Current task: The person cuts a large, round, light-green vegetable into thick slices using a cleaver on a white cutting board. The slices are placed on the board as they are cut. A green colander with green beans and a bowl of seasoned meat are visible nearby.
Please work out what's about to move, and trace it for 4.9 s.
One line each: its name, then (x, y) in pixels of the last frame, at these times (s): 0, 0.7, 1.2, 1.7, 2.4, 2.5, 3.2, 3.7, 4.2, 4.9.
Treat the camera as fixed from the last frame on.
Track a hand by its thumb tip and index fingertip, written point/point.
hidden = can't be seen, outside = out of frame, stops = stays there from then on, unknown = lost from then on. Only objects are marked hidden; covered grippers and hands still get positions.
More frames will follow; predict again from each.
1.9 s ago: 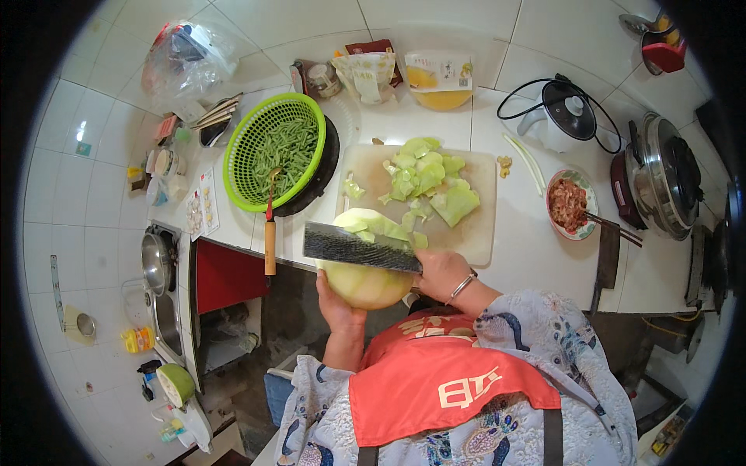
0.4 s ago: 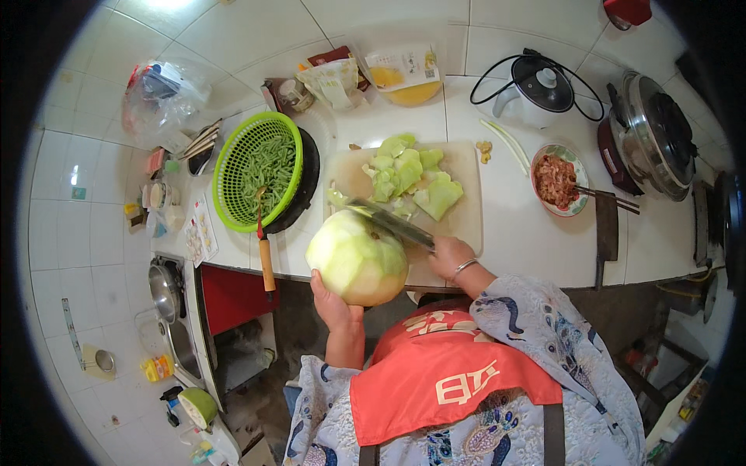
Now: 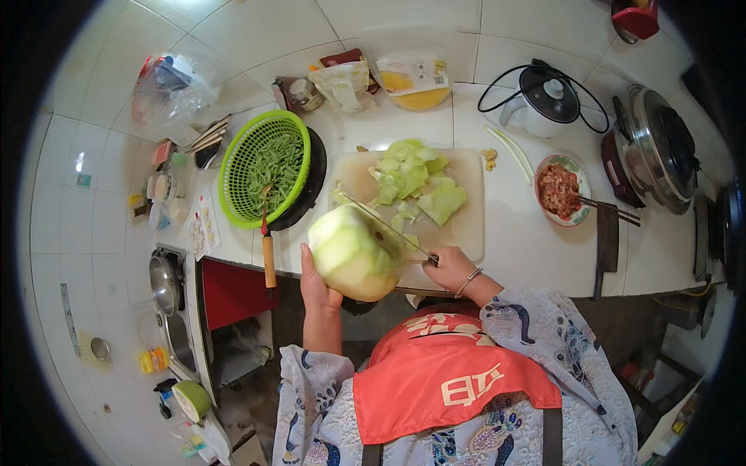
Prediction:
large round light-green gourd half: (356, 253) (379, 217) (384, 245) (397, 222) (383, 265) (386, 274) (384, 269) (374, 250) (383, 276) (385, 284)
cleaver with dark hammered blade: (382, 223) (399, 190) (411, 196) (385, 259) (394, 219) (370, 252) (411, 224) (354, 272) (374, 253) (355, 266)
left hand: (307, 246)/(326, 233) (411, 259)/(398, 245) (392, 259)/(383, 244) (420, 270)/(409, 248) (367, 272)/(367, 258) (365, 271)/(365, 258) (369, 274)/(368, 262) (356, 276)/(360, 264) (355, 269)/(359, 259) (368, 282)/(365, 272)
right hand: (426, 265)/(433, 265) (421, 241)/(425, 246) (448, 248)/(457, 249) (455, 258)/(460, 248) (450, 254)/(455, 251) (431, 274)/(436, 266) (450, 253)/(456, 249) (417, 293)/(421, 282) (426, 272)/(432, 263) (423, 267)/(427, 259)

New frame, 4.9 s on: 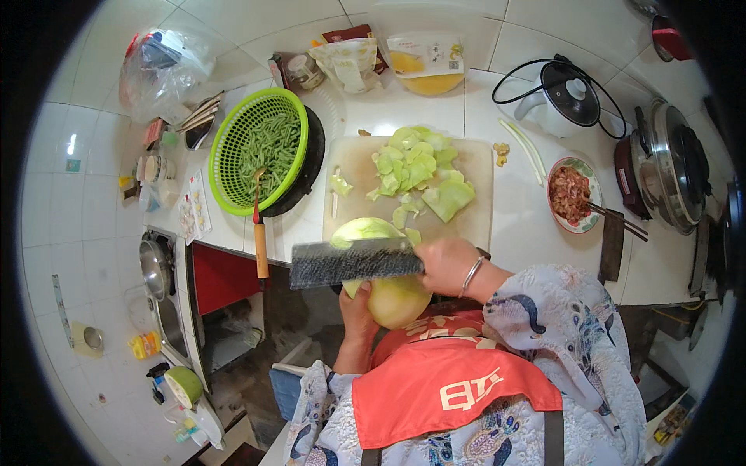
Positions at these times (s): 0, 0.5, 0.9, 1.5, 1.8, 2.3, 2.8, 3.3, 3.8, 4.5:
large round light-green gourd half: (385, 282) (383, 256) (379, 271) (381, 257) (379, 256) (382, 258) (387, 264) (389, 264) (404, 255) (430, 263)
cleaver with dark hammered blade: (353, 262) (385, 216) (364, 246) (372, 225) (421, 205) (383, 228) (380, 225) (410, 215) (425, 189) (404, 248)
left hand: (366, 279)/(363, 267) (347, 269)/(357, 251) (336, 274)/(351, 254) (343, 269)/(353, 251) (340, 273)/(351, 252) (345, 268)/(356, 249) (352, 268)/(361, 250) (349, 272)/(360, 252) (395, 262)/(394, 242) (440, 310)/(437, 291)
right hand: (426, 267)/(430, 258) (442, 253)/(448, 248) (426, 267)/(433, 258) (438, 248)/(444, 242) (468, 242)/(472, 242) (441, 254)/(445, 248) (440, 251)/(443, 245) (449, 247)/(453, 243) (449, 238)/(464, 251) (473, 235)/(479, 228)

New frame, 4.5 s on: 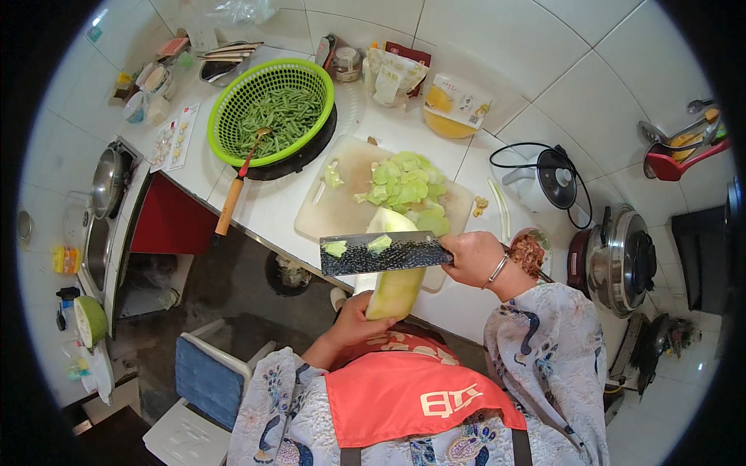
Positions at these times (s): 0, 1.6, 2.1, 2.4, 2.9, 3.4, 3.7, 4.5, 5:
large round light-green gourd half: (394, 275) (398, 239) (401, 223) (403, 224) (397, 242) (369, 241) (369, 227) (368, 250) (373, 248)
cleaver with dark hammered blade: (379, 253) (409, 200) (373, 235) (374, 228) (426, 201) (388, 210) (335, 252) (365, 232) (383, 229)
left hand: (391, 321)/(393, 303) (397, 272)/(395, 258) (393, 259)/(389, 243) (397, 253)/(387, 249) (395, 258)/(381, 259) (331, 228)/(350, 229) (320, 239)/(342, 230) (334, 235)/(349, 228) (339, 234)/(359, 235)
right hand: (445, 260)/(451, 255) (456, 243)/(460, 241) (437, 266)/(445, 260) (440, 262)/(446, 257) (467, 243)/(471, 242) (426, 261)/(432, 260) (393, 290)/(405, 281) (416, 275)/(424, 270) (428, 267)/(434, 264)

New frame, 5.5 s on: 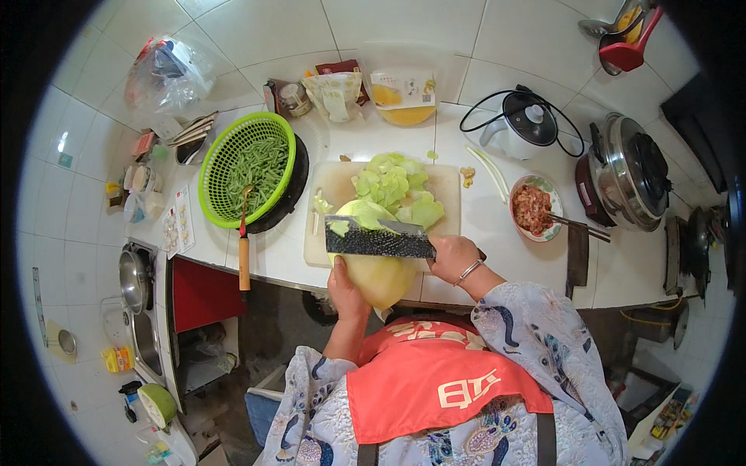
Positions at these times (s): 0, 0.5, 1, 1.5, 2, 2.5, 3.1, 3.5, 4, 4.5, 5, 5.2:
large round light-green gourd half: (373, 261) (374, 269) (383, 250) (382, 258) (377, 254) (370, 253) (366, 274) (343, 277) (352, 270) (368, 253) (362, 265) (359, 267)
cleaver with dark hammered blade: (375, 238) (367, 249) (376, 255) (368, 233) (360, 271) (367, 280) (391, 228) (377, 245) (378, 256) (367, 282) (449, 250) (385, 258)
left hand: (335, 260)/(353, 251) (344, 272)/(360, 265) (371, 271)/(371, 263) (376, 274)/(374, 260) (377, 289)/(373, 273) (360, 282)/(363, 266) (346, 293)/(351, 276) (299, 289)/(317, 271) (314, 279)/(330, 264) (341, 284)/(352, 273) (335, 278)/(342, 262) (332, 279)/(341, 264)
right hand: (430, 258)/(434, 253) (428, 271)/(433, 264) (438, 275)/(442, 269) (434, 262)/(441, 258) (426, 288)/(432, 281) (434, 290)/(438, 281) (433, 269)/(439, 268) (421, 290)/(428, 287) (425, 297)/(433, 290) (429, 312)/(436, 301) (477, 285)/(483, 283) (439, 292)/(446, 287)

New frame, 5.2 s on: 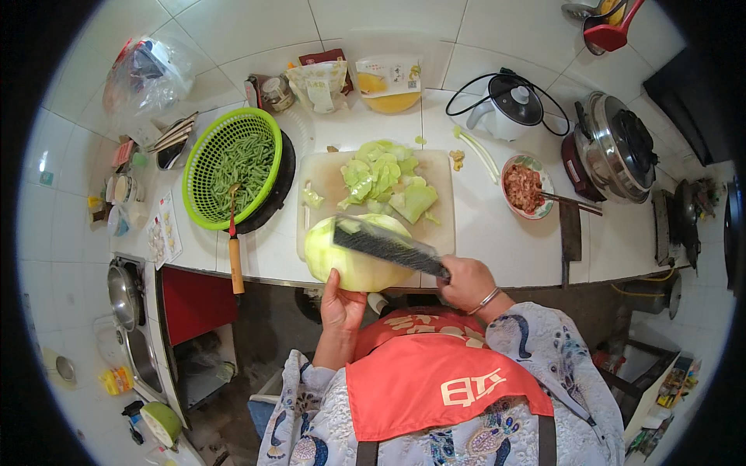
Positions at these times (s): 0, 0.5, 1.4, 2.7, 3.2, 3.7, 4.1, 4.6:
large round light-green gourd half: (359, 256) (361, 244) (358, 257) (355, 238) (358, 237) (351, 238) (351, 231) (354, 227)
cleaver with dark hammered blade: (385, 245) (362, 265) (427, 217) (373, 246) (401, 215) (397, 232) (387, 254) (374, 250)
left hand: (332, 270)/(339, 255) (340, 280)/(344, 263) (341, 274)/(342, 255) (304, 253)/(321, 242) (308, 250)/(325, 237) (298, 232)/(320, 225) (299, 234)/(319, 230) (305, 236)/(324, 230)
right hand: (443, 275)/(449, 269) (428, 280)/(435, 270) (463, 252)/(466, 251) (429, 270)/(437, 262) (444, 249)/(450, 245) (446, 255)/(452, 252) (442, 266)/(448, 257) (435, 264)/(439, 255)

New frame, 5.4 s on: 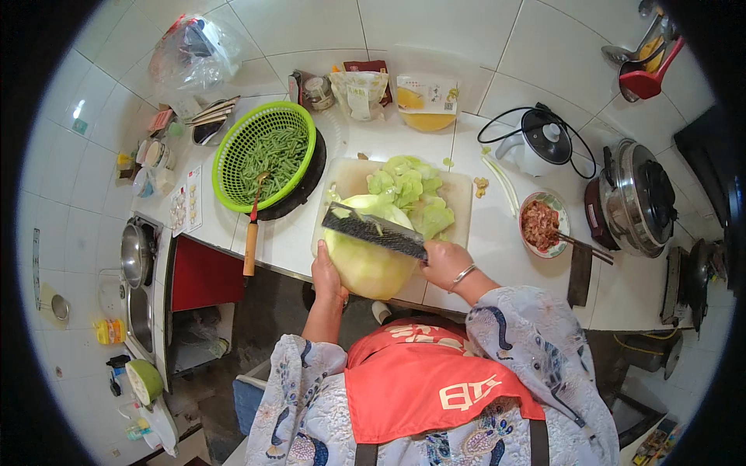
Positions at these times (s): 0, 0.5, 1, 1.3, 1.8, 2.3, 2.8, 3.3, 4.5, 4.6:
cleaver with dark hammered blade: (373, 230) (373, 262) (395, 250) (371, 235) (391, 223) (419, 230) (415, 231) (394, 220) (385, 256) (369, 265)
left hand: (321, 241)/(340, 237) (331, 244)/(341, 238) (323, 243)/(341, 238) (331, 244)/(349, 241) (332, 242)/(349, 238) (326, 252)/(345, 244) (315, 256)/(333, 247) stops
right hand: (426, 261)/(431, 257) (430, 289)/(437, 279) (446, 279)/(450, 273) (425, 270)/(429, 263) (431, 269)/(435, 267) (445, 266)/(451, 265) (444, 273)/(449, 273) (431, 256)/(437, 254) (440, 282)/(447, 274) (428, 287)/(434, 277)

